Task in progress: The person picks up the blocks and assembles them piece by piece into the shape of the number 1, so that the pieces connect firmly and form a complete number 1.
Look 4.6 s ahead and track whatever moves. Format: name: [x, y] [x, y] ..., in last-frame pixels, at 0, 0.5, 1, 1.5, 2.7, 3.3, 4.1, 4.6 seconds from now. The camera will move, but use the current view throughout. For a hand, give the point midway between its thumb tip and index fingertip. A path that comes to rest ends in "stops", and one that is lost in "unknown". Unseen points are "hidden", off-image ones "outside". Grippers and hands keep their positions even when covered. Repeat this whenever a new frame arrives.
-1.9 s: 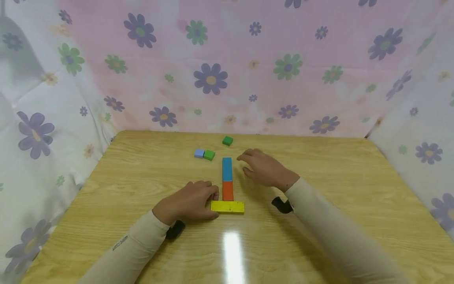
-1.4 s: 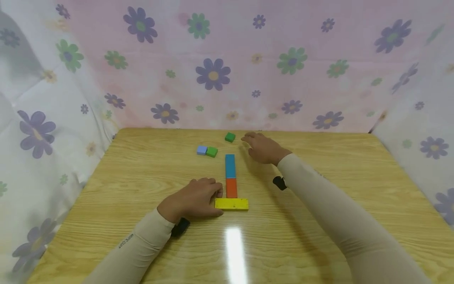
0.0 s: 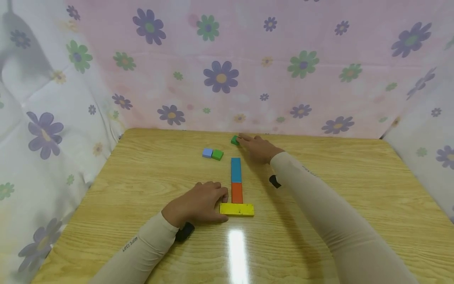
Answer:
dark green square block: [236, 140] [236, 141] [236, 143] [236, 146] [238, 151] stops
right hand: [248, 144] [249, 146] [248, 148] [248, 151] [247, 155] stops

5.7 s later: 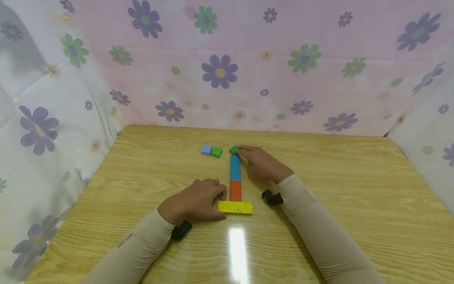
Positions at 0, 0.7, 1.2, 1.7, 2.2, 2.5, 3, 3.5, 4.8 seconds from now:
left hand: [228, 212] [228, 211] [228, 212] [232, 206] [229, 184] [225, 164] [223, 158] [224, 159] [231, 165]

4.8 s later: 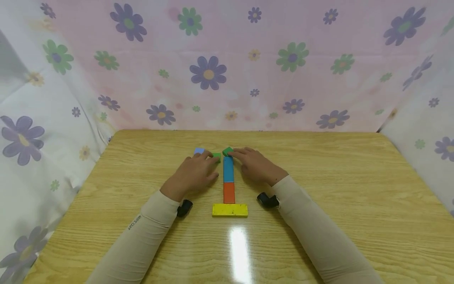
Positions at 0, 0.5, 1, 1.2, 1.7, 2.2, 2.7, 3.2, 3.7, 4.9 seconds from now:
left hand: [223, 166] [223, 167] [224, 167] [224, 167] [225, 167] [225, 167] [221, 162] [214, 158] [209, 157] [210, 161]

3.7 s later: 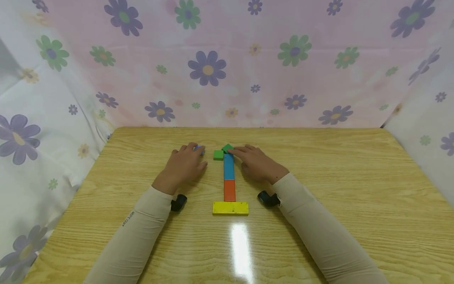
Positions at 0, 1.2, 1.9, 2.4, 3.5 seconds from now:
lavender-blue square block: [198, 148] [202, 151] [205, 155] [205, 156] [207, 157]

